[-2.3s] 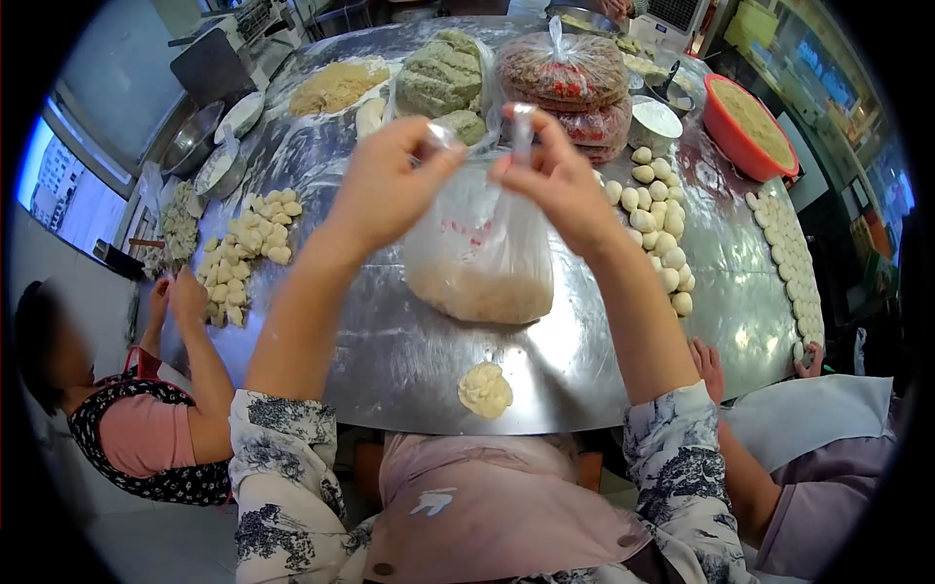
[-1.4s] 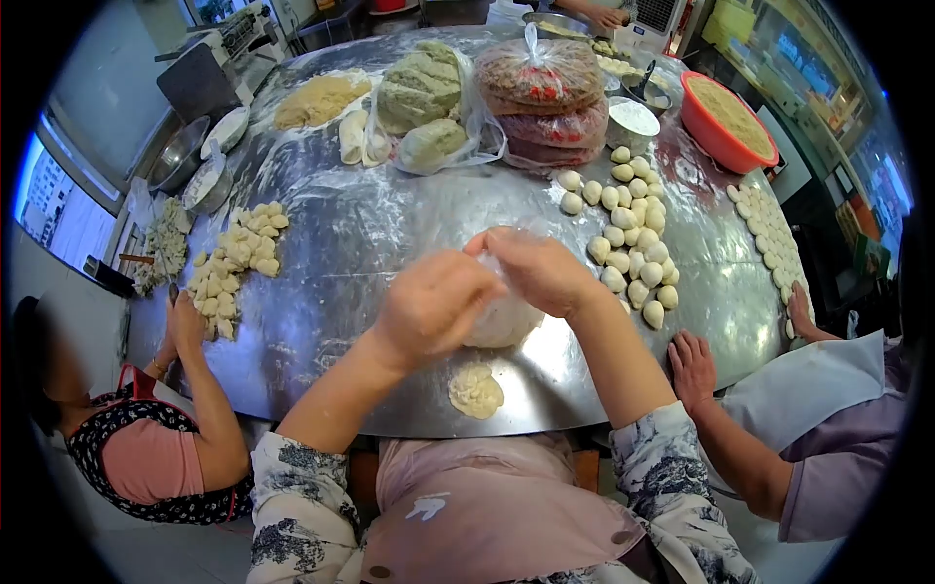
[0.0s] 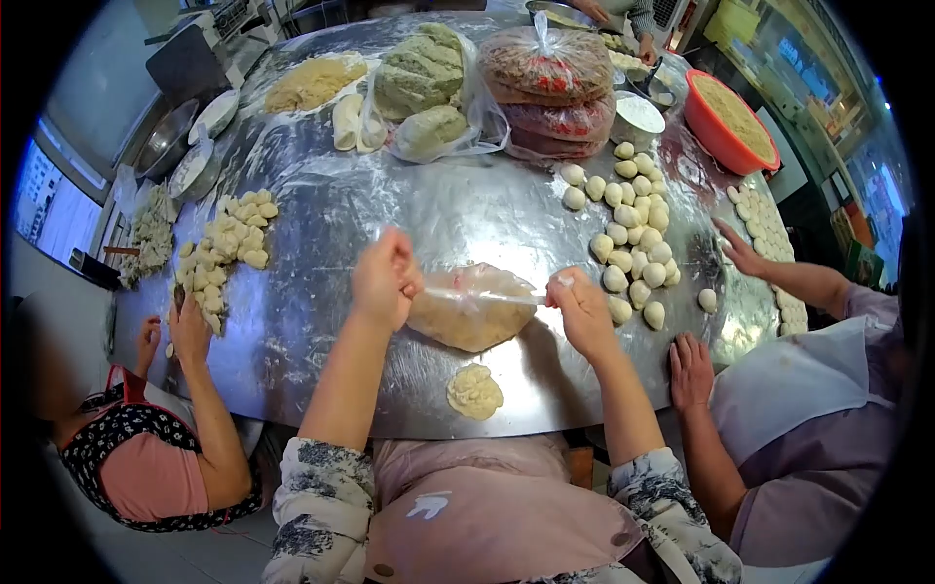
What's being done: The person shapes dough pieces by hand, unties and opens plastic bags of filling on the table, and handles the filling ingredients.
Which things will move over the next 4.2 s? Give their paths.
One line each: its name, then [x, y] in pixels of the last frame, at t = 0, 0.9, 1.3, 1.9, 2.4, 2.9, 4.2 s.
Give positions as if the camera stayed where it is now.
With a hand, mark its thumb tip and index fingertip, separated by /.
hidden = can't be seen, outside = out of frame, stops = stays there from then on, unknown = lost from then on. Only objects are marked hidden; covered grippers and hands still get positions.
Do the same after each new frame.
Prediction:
small clear bag of pale yellow filling: [472, 307] [484, 311] [459, 311] [461, 322] [479, 334] [483, 326] [482, 284]
left hand: [395, 229]/[395, 257] [449, 229]/[458, 240] [435, 342]/[446, 355] [483, 290]/[497, 292] [482, 305]/[489, 300] [468, 303]/[469, 298] [474, 271]/[473, 257]
right hand: [555, 284]/[548, 298] [450, 305]/[461, 304] [482, 296]/[473, 301] [497, 304]/[501, 299] [497, 304]/[500, 301] [544, 284]/[542, 330] [542, 284]/[551, 278]

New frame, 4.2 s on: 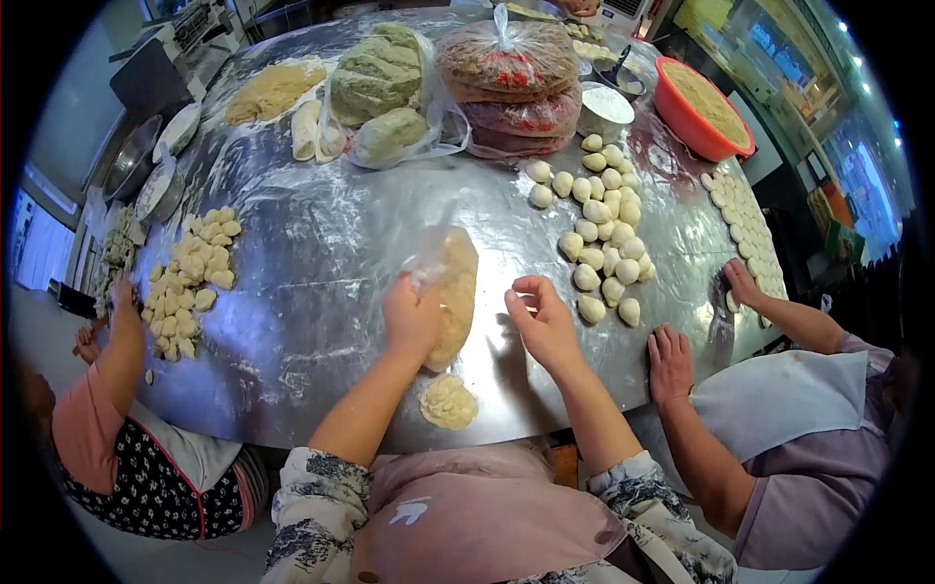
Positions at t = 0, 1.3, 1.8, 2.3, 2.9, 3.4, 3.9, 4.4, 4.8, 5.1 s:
small clear bag of pale yellow filling: [446, 296] [445, 261] [448, 258] [446, 258] [445, 256] [446, 250] [438, 246] [446, 250] stops
bunch of round white dough balls: [605, 226] [611, 242] [614, 244] [628, 230] [642, 212] [642, 213] [638, 213] [638, 213] [641, 215] [644, 220]
right hand: [506, 295]/[516, 287] [610, 196]/[617, 168] [644, 169]/[661, 158] [521, 324]/[532, 299] [613, 235]/[619, 232] [588, 208]/[585, 197] [513, 176]/[519, 153] [541, 189]/[563, 163] [660, 206]/[676, 205] [660, 226]/[674, 225]

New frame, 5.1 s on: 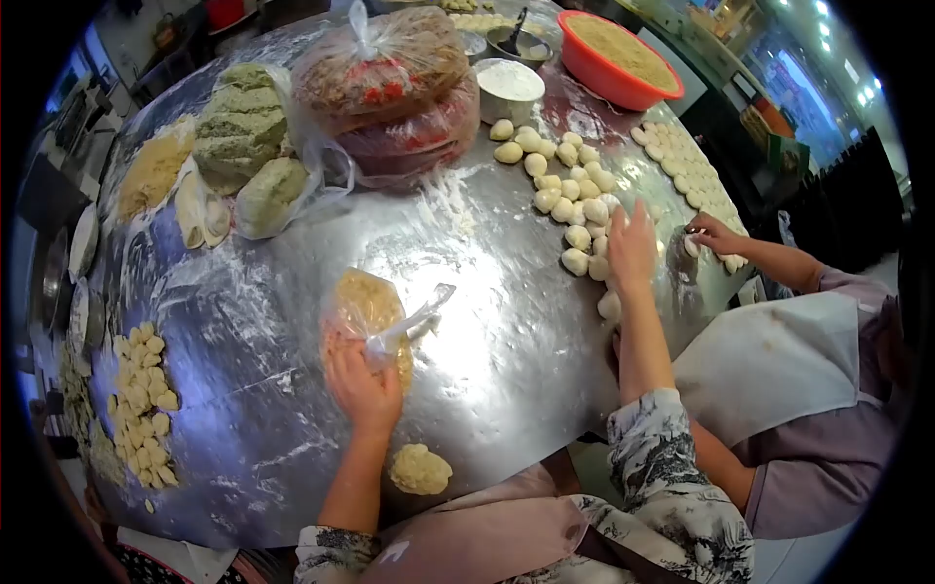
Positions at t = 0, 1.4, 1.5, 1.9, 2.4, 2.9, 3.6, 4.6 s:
small clear bag of pale yellow filling: [370, 324] [367, 327] [366, 326] [366, 320] [369, 321] [384, 340] [468, 406] [473, 171]
large plastic bag of brown shredded filling: [375, 61] [375, 61] [375, 61] [375, 61] [360, 67] [330, 81] [344, 372] [344, 372]
bunch of round white dough balls: [583, 207] [583, 200] [579, 197] [571, 190] hidden hidden [580, 203] [580, 203]
left hand: [384, 361]/[362, 346] [381, 360]/[363, 348] [382, 360]/[364, 347] [384, 363]/[364, 348] [384, 361]/[364, 348] [405, 390]/[390, 388] [456, 418]/[452, 409] [361, 432]/[357, 425]
right hand: [603, 212]/[619, 204] [500, 147]/[498, 136] [546, 131]/[555, 118] [561, 172]/[580, 172] [351, 66]/[366, 23] [322, 79]/[328, 59] [496, 445]/[436, 383] [473, 191]/[486, 159]

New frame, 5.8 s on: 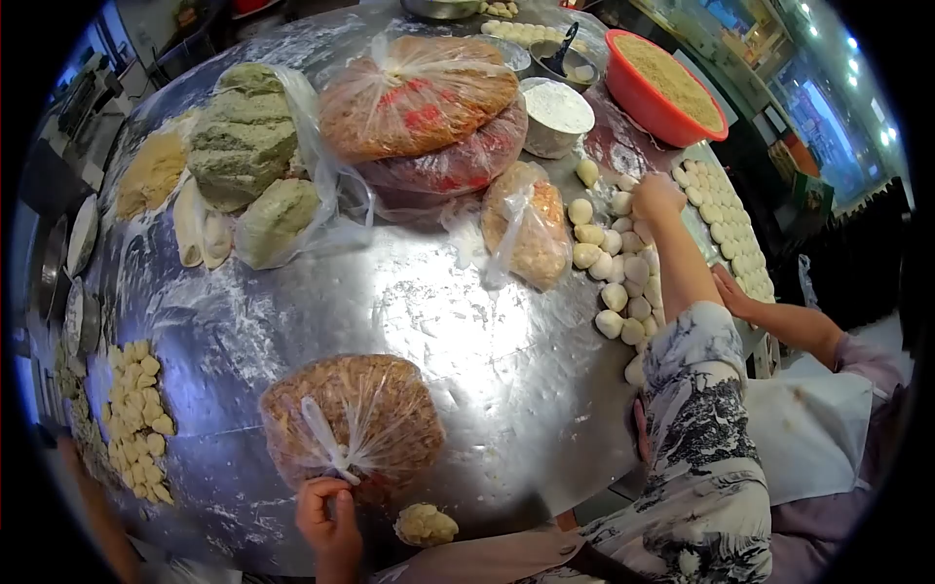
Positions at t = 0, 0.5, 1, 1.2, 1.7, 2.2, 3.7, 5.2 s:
small clear bag of pale yellow filling: [526, 225] [526, 225] [535, 194] [541, 183] [547, 200] stops
large plastic bag of brown shredded filling: [352, 426] [352, 426] [356, 424] [358, 419] [348, 422] [344, 434] [346, 416] [368, 413]
left hand: [339, 490]/[342, 489] [338, 509]/[339, 506] [350, 489]/[318, 462] [353, 483]/[333, 450] [344, 476]/[340, 469] [338, 472]/[320, 452] [235, 464]/[241, 472] [320, 487]/[269, 386]
right hand: [641, 193]/[644, 185] [607, 203]/[612, 201] [539, 228]/[540, 199] [541, 220]/[549, 190] [359, 468]/[343, 445] [341, 471]/[348, 465] [442, 410]/[438, 383] [436, 457]/[398, 369]

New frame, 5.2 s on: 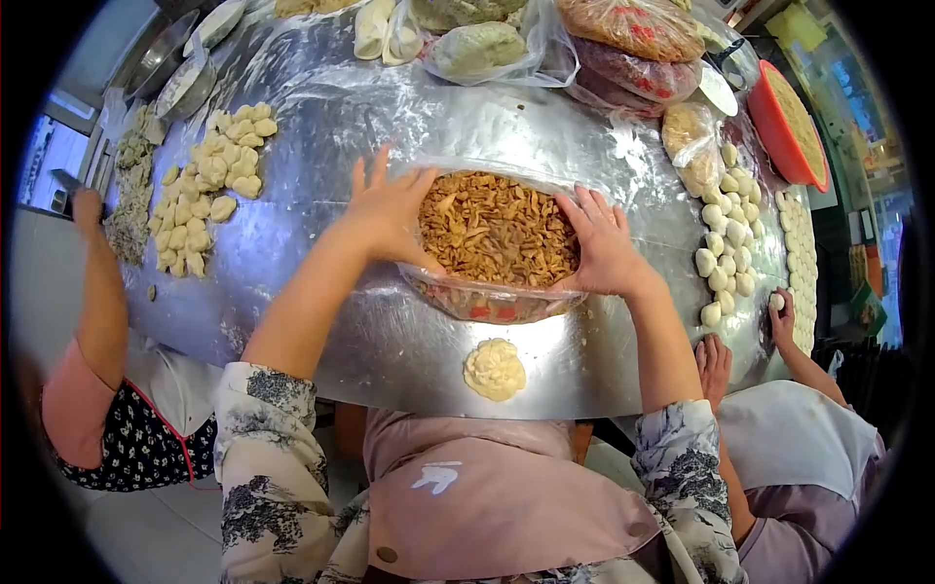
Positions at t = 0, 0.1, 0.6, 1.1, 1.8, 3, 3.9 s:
large plastic bag of brown shredded filling: [495, 238] [496, 238] [500, 239] [496, 243] [502, 256] [508, 243] [508, 243]
left hand: [427, 280]/[430, 162] [429, 286]/[424, 171] [527, 339]/[538, 278] [540, 356]/[549, 317] [494, 340]/[489, 326] [507, 264]/[503, 262] [512, 255]/[509, 268]
right hand: [553, 294]/[562, 195] [554, 290]/[563, 190] [547, 134]/[553, 116] [520, 129]/[517, 123] [554, 304]/[552, 276] [522, 269]/[525, 264] [538, 268]/[540, 268]

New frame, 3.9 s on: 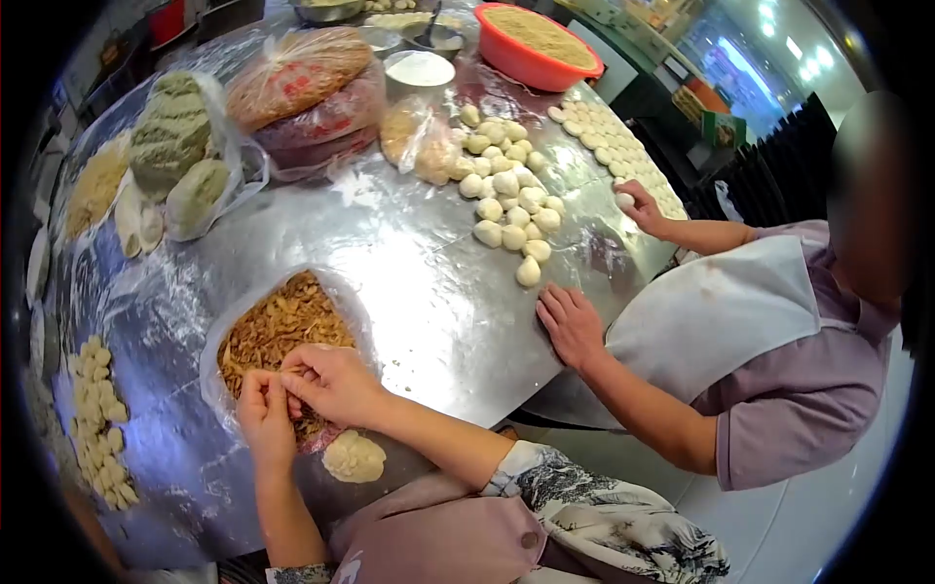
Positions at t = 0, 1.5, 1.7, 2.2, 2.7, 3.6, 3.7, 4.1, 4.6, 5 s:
left hand: [276, 372]/[281, 383] [274, 399]/[281, 402] [250, 396]/[257, 396] [262, 395]/[268, 399] [289, 397]/[286, 394] [287, 389]/[288, 376] [288, 389]/[286, 385] [288, 396]/[292, 404] [283, 396]/[290, 413] [285, 401]/[293, 417]
right hand: [287, 375]/[293, 373] [277, 391]/[277, 397] [289, 379]/[279, 375] [289, 410]/[284, 401] [312, 322]/[313, 314] [293, 381]/[296, 374] [288, 384]/[295, 379] [288, 390]/[306, 393] [287, 399]/[301, 403] [290, 405]/[302, 408]

